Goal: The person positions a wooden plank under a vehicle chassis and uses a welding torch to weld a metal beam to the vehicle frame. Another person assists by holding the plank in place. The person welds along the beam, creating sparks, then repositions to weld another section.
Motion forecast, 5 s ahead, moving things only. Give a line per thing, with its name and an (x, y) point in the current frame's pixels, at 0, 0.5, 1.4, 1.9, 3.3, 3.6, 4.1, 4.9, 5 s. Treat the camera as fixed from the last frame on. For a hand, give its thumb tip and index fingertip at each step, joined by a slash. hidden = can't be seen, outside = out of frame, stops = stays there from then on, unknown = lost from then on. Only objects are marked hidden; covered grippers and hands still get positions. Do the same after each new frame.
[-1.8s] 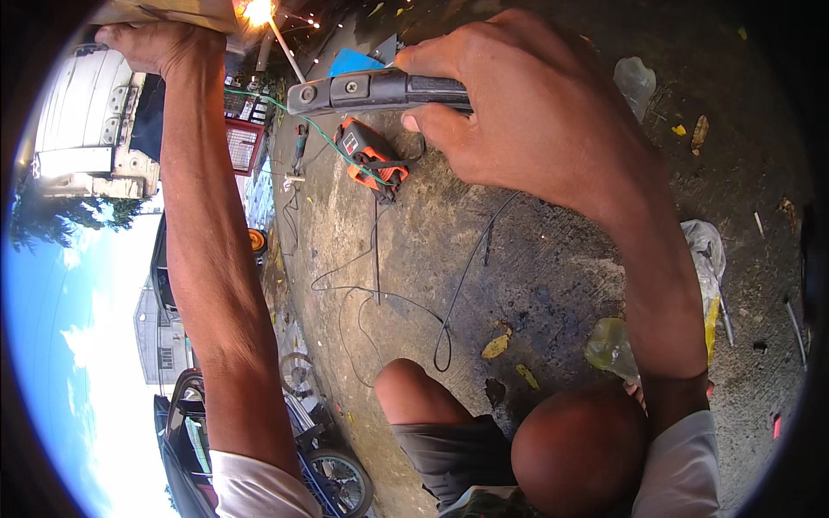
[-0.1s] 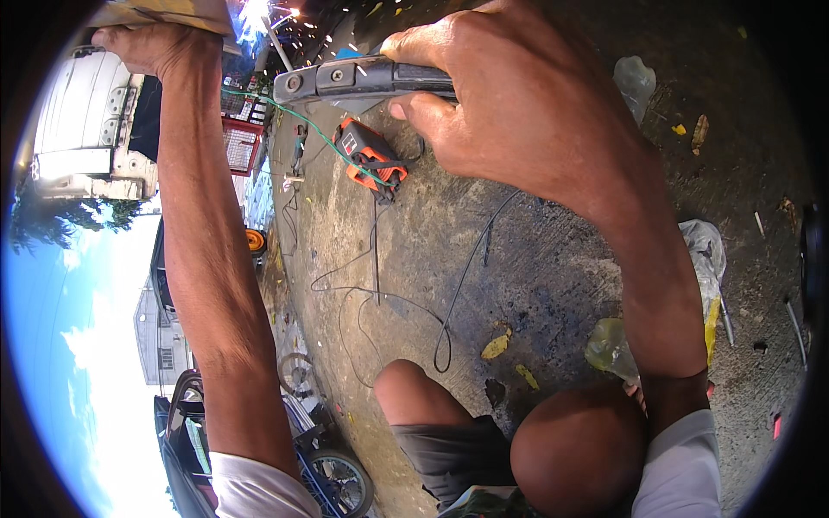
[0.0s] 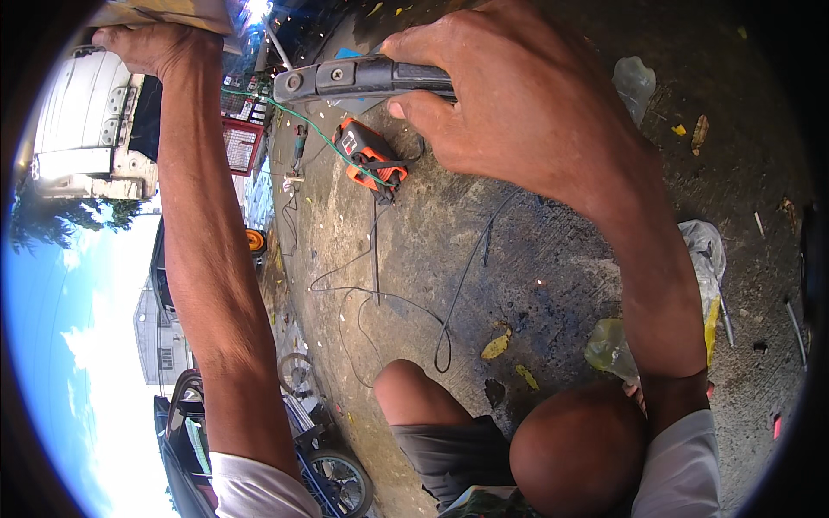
black welding electrode holder with rod: (361, 76) (362, 74) (400, 116) (380, 96) (359, 70) (414, 199) (489, 247) (484, 259) (496, 251)
right hand: (436, 92)/(465, 89) (437, 87)/(461, 83) (452, 133)/(443, 88) (435, 118)/(421, 77) (421, 74)/(439, 64) (459, 213)/(454, 179) (527, 272)/(518, 242) (517, 283)/(517, 253) (524, 281)/(524, 250)

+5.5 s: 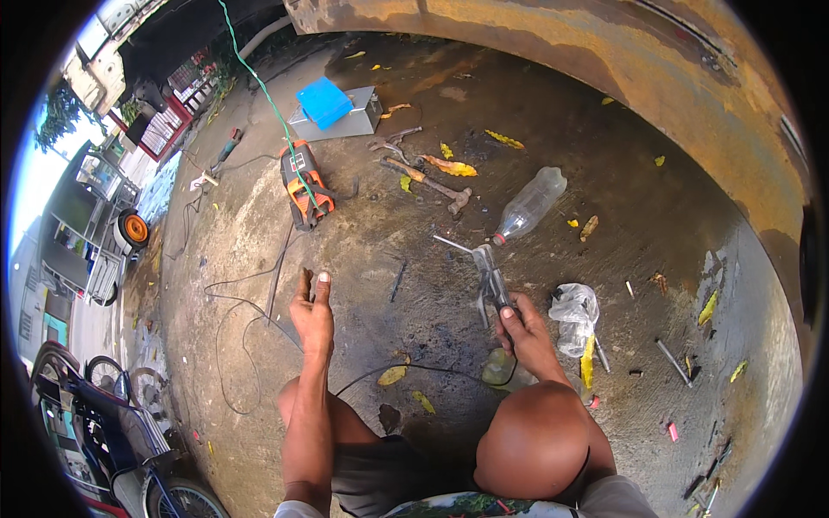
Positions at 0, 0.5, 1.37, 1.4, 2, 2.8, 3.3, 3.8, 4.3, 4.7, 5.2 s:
black welding electrode holder with rod: (494, 285) (526, 281) (600, 213) (600, 208) (535, 162) (515, 119) (512, 122) (510, 119) (502, 134) (509, 120) (513, 109)
left hand: (323, 273)/(304, 267) (322, 275)/(299, 265) (551, 346)/(547, 318) (553, 342)/(546, 326) (553, 364)/(554, 314) (554, 383)/(553, 252) (557, 383)/(542, 246) (565, 387)/(547, 250) (567, 412)/(561, 274) (573, 405)/(559, 263) (573, 408)/(558, 257)
right hand: (501, 310)/(497, 304) (538, 297)/(523, 299) (595, 258)/(608, 225) (597, 255)/(613, 218) (559, 215)/(554, 152) (532, 167)/(539, 110) (528, 167)/(534, 113) (525, 163)/(531, 109) (522, 187)/(535, 134) (526, 174)/(547, 119) (529, 161)/(548, 112)

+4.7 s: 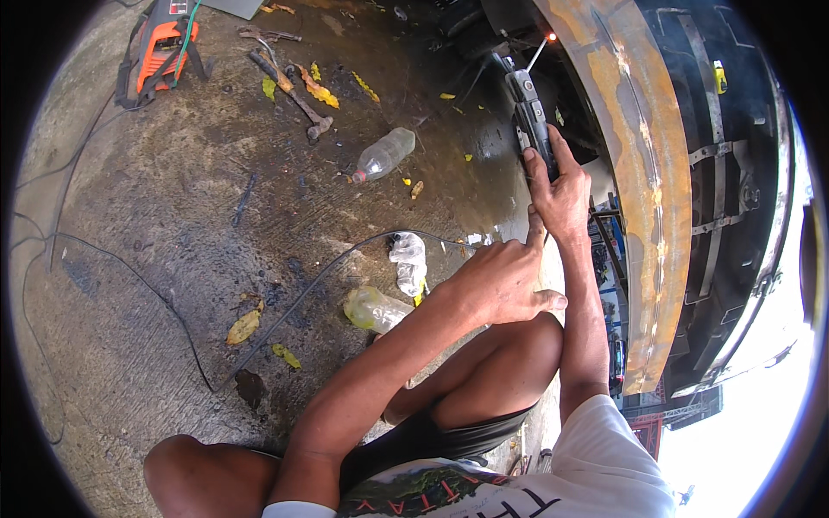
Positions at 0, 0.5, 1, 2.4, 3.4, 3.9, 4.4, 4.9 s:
black welding electrode holder with rod: (530, 114) (537, 111) (538, 110) (539, 114) (546, 114) (546, 111) (528, 122) (507, 137)
left hand: (554, 302)/(520, 215) (556, 303)/(523, 210) (558, 302)/(525, 203) (558, 314)/(534, 221) (560, 312)/(535, 215) (560, 312)/(536, 213) (558, 320)/(542, 228) (555, 327)/(535, 247)
right hand: (530, 153)/(547, 130) (534, 147)/(550, 127) (535, 146)/(550, 126) (539, 154)/(553, 130) (539, 141)/(553, 123) (541, 139)/(555, 122) (532, 155)/(542, 135) (515, 173)/(523, 150)

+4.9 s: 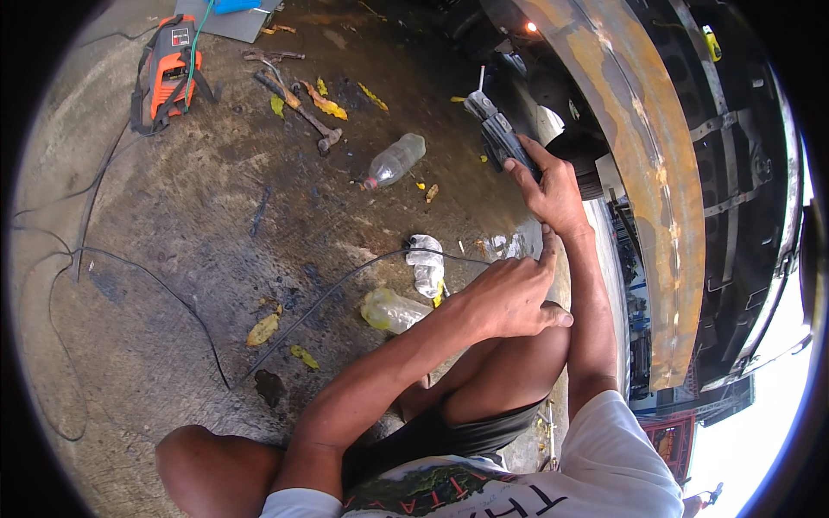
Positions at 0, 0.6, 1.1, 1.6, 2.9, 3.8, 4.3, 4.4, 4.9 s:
black welding electrode holder with rod: (499, 131) (334, 209) (340, 279) (414, 388) (518, 497) (577, 485) (595, 460) (595, 459) (606, 470)
left hand: (561, 318)/(537, 238) (569, 360)/(562, 312) (659, 300)/(634, 258) (699, 335)/(669, 308) (635, 205)/(635, 168) (587, 169)/(582, 120) (580, 157)/(585, 114) stops
right hand: (510, 165)/(518, 142) (375, 237)/(356, 201) (381, 303)/(361, 269) (463, 413)/(447, 370) outside/(537, 503) (581, 515)/(578, 491) (600, 492)/(594, 470) (601, 490)/(594, 468) (608, 499)/(609, 473)

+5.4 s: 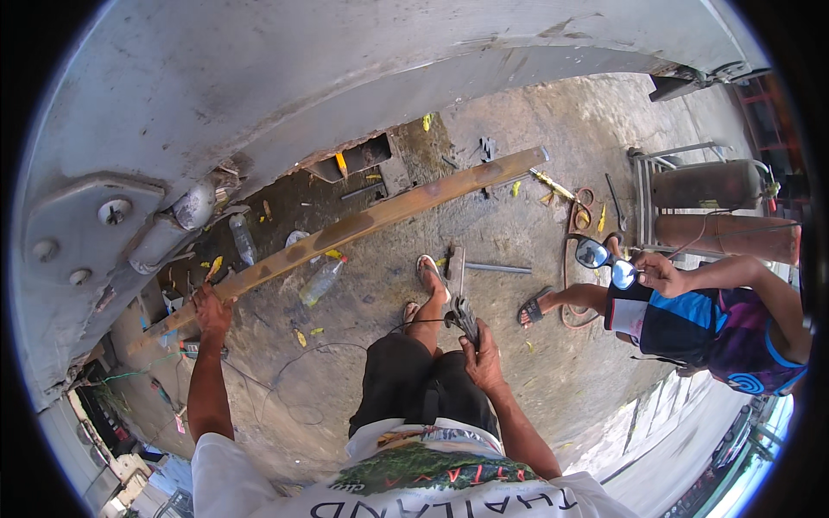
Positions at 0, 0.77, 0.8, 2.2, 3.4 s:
black welding electrode holder with rod: (465, 320) (493, 324) (493, 323) (490, 317) (514, 288)
left hand: (231, 301)/(207, 286) (332, 260)/(308, 243) (331, 260)/(308, 243) (329, 255)/(311, 234) (336, 257)/(309, 233)
right hand: (463, 340)/(474, 321) (493, 343)/(501, 322) (494, 344)/(502, 323) (490, 337)/(498, 315) (517, 310)/(522, 289)

